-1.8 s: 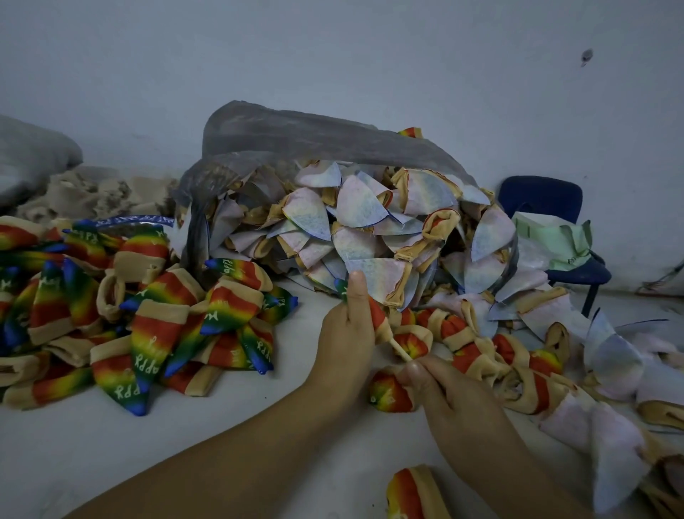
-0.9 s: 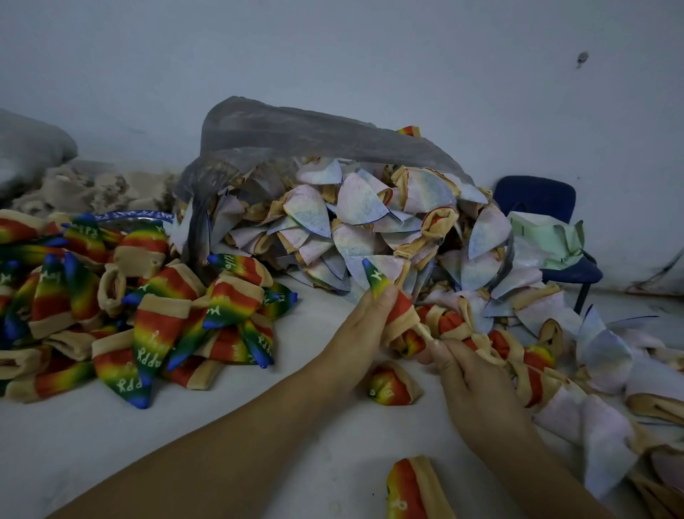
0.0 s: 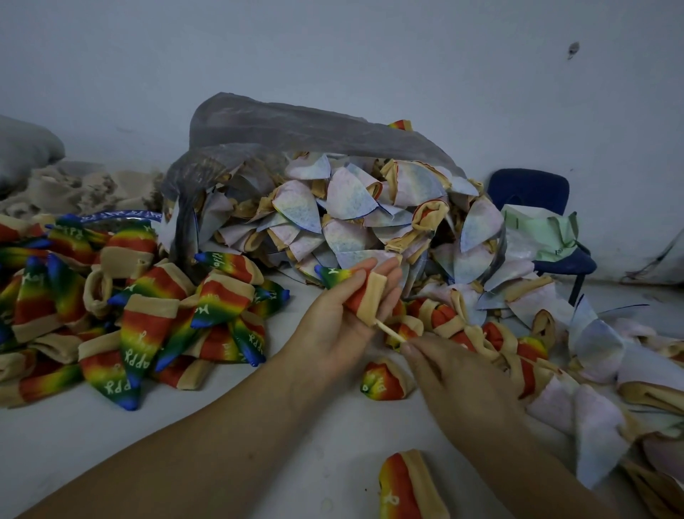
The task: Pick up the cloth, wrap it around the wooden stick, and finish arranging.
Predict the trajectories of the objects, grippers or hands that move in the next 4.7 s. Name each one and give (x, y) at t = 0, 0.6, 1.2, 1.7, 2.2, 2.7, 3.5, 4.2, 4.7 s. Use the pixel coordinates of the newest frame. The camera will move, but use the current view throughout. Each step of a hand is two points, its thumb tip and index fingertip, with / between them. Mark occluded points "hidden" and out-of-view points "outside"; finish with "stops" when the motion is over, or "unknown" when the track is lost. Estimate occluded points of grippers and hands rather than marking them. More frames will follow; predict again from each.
wooden stick: (391, 333) (422, 322) (423, 315) (420, 317) (428, 299) (436, 319) (430, 323) (427, 323) (433, 299)
rainbow cloth cone with tan cuff: (358, 291) (388, 283) (376, 271) (387, 275) (383, 259) (394, 274) (383, 281) (381, 283) (283, 296)
left hand: (372, 274)/(385, 263) (370, 266)/(389, 279) (356, 256)/(365, 273) (370, 267)/(382, 279) (363, 258)/(381, 257) (378, 269)/(392, 277) (385, 288)/(395, 295) (390, 292)/(399, 297) (386, 304)/(397, 282)
right hand: (407, 349)/(402, 371) (437, 343)/(415, 355) (440, 339)/(434, 351) (426, 331)/(414, 358) (438, 327)/(428, 352) (447, 334)/(433, 352) (437, 334)/(429, 357) (436, 334)/(430, 357) (442, 329)/(441, 357)

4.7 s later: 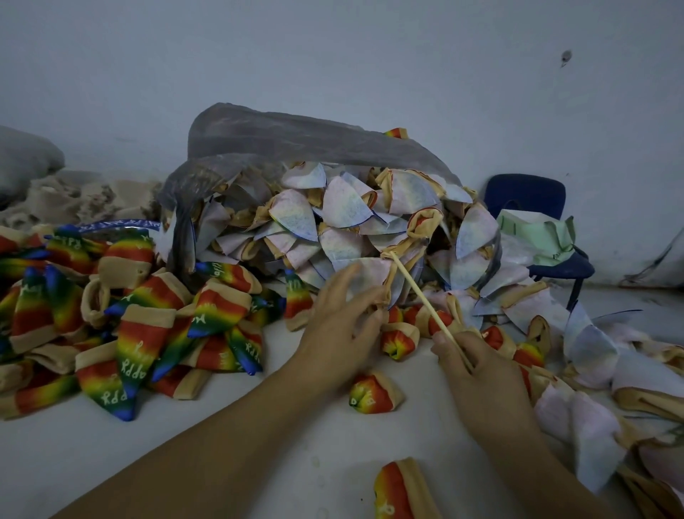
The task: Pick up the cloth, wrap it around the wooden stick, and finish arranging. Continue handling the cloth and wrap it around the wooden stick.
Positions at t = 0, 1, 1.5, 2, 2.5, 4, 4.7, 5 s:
wooden stick: (427, 306) (428, 309) (424, 263) (447, 292) (408, 289) (456, 310) (436, 287) (437, 283)
rainbow cloth cone with pale lining: (373, 275) (367, 297) (349, 328) (386, 354) (377, 357) (373, 360) (371, 359) (387, 367)
left hand: (381, 312)/(393, 290) (343, 293)/(341, 304) (328, 316)/(330, 310) (347, 329)/(337, 304) (366, 343)/(387, 330) (350, 338)/(366, 339) (383, 346)/(383, 333) (394, 350)/(398, 344)
right hand: (437, 336)/(437, 364) (439, 339)/(435, 362) (419, 300)/(403, 323) (424, 331)/(414, 364) (399, 340)/(392, 362) (397, 349)/(382, 345) (402, 338)/(383, 351) (418, 332)/(400, 363)

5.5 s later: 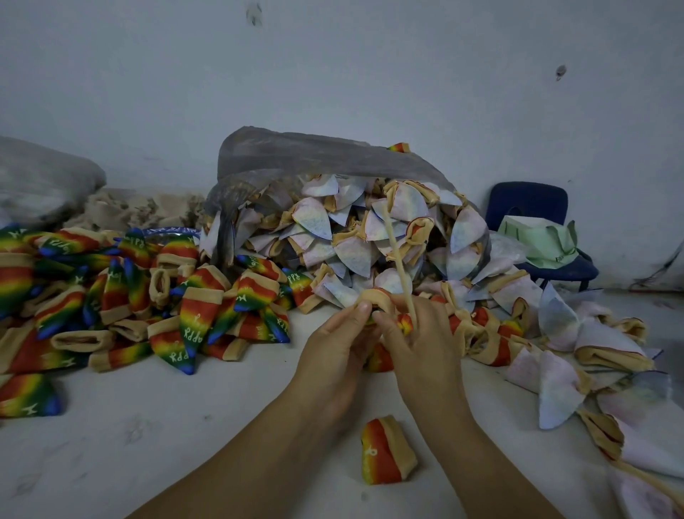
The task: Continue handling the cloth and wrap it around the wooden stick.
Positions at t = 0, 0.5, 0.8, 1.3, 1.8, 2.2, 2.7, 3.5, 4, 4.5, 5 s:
wooden stick: (399, 262) (442, 267) (441, 266) (393, 284) (347, 333) (349, 338) (343, 337) (345, 342) (367, 325) (370, 326) (376, 326)
rainbow cloth cone with pale lining: (379, 306) (382, 317) (384, 317) (334, 317) (302, 316) (312, 322) (316, 320) (312, 320) (323, 309) (318, 306) (325, 309)
left hand: (371, 303)/(389, 303) (371, 299)/(393, 304) (363, 302)/(371, 302) (336, 286)/(346, 306) (298, 288)/(312, 291) (318, 289)/(318, 307) (322, 288)/(332, 317) (325, 288)/(320, 328) (323, 286)/(344, 311) (330, 286)/(337, 319) (332, 286)/(352, 306)
right hand: (380, 312)/(384, 299) (405, 302)/(393, 310) (406, 301)/(390, 317) (396, 309)/(382, 336) (378, 345)/(396, 373) (364, 343)/(376, 366) (360, 344)/(361, 363) (350, 344)/(346, 364) (383, 334)/(378, 333) (388, 338)/(377, 336) (399, 336)/(388, 348)

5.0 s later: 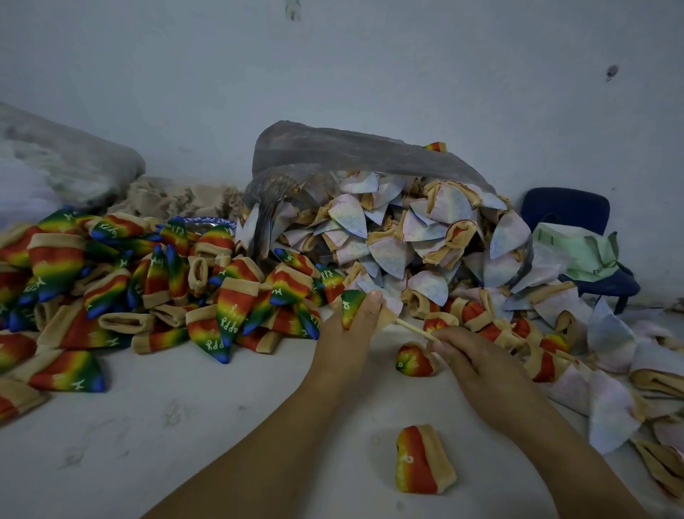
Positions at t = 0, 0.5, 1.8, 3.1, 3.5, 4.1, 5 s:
wooden stick: (416, 331) (408, 335) (403, 326) (404, 332) (394, 338) (401, 336) (416, 329)
left hand: (374, 287)/(390, 308) (372, 291)/(379, 320) (355, 286)/(381, 318) (371, 289)/(394, 342) (365, 296)/(403, 331) (374, 298)/(392, 337) (362, 290)/(381, 316)
right hand: (441, 344)/(426, 354) (427, 347)/(417, 353) (423, 338)/(421, 357) (419, 339)/(420, 359) (406, 345)/(392, 359) (412, 339)/(405, 351) (430, 341)/(422, 328)

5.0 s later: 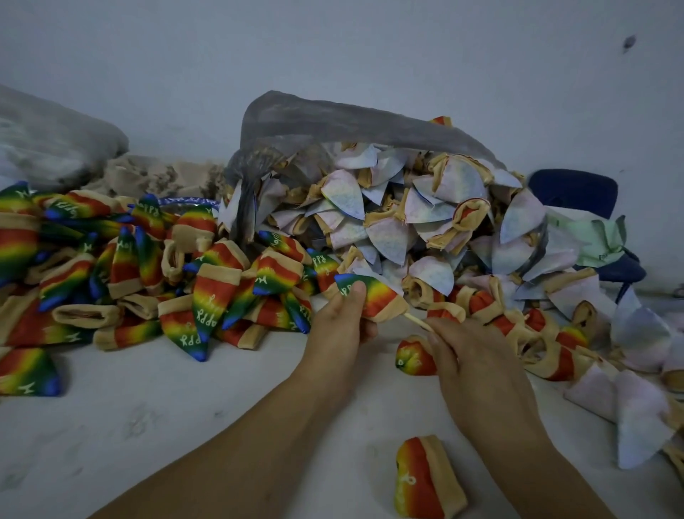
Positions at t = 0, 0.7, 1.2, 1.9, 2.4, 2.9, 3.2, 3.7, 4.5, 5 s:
wooden stick: (419, 322) (412, 322) (415, 326) (404, 332) (402, 328) (420, 327) (426, 316) (444, 304) (439, 281) (450, 261)
rainbow cloth cone with pale lining: (373, 297) (365, 293) (376, 296) (367, 302) (370, 304) (378, 289) (381, 287) (356, 283) (406, 336) (402, 323)
left hand: (358, 278)/(379, 308) (352, 282)/(362, 299) (368, 284)/(383, 304) (372, 284)/(397, 309) (368, 276)/(396, 289) (369, 289)/(375, 306) (371, 290)/(381, 297) (349, 286)/(354, 297) (407, 297)/(415, 306) (386, 282)/(391, 281)
right hand: (435, 336)/(425, 321) (436, 334)/(419, 332) (427, 332)/(410, 330) (411, 333)/(399, 331) (414, 334)/(400, 344) (417, 335)/(415, 349) (435, 326)/(431, 340) (461, 334)/(480, 365) (430, 316)/(423, 329) (443, 309)/(438, 338)

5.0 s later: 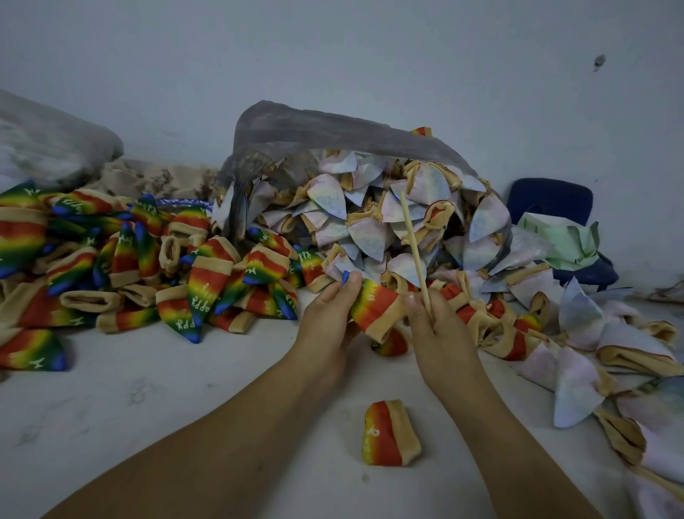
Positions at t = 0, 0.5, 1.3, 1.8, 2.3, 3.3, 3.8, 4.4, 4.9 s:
wooden stick: (415, 251) (391, 266) (385, 269) (366, 319) (362, 317) (386, 313) (372, 313) (395, 300) (393, 267)
rainbow cloth cone with pale lining: (375, 307) (376, 313) (327, 296) (308, 296) (312, 298) (337, 304) (339, 300) (285, 261) (260, 264)
half-turned rainbow cloth cone: (391, 344) (391, 344) (391, 344) (391, 344) (391, 344) (391, 344) (391, 344) (391, 344) (388, 323)
left hand: (362, 272)/(368, 272) (372, 276)/(379, 284) (318, 268)/(340, 260) (293, 261)/(316, 266) (305, 258)/(320, 272) (334, 266)/(350, 278) (330, 269)/(357, 278) (297, 238)/(326, 261) (392, 324)/(402, 308)
right hand: (409, 293)/(404, 319) (390, 298)/(375, 315) (422, 293)/(401, 327) (401, 329)/(395, 324) (394, 324)/(391, 330) (402, 322)/(406, 335) (385, 318)/(393, 341) (417, 309)/(419, 331) (427, 304)/(417, 324)

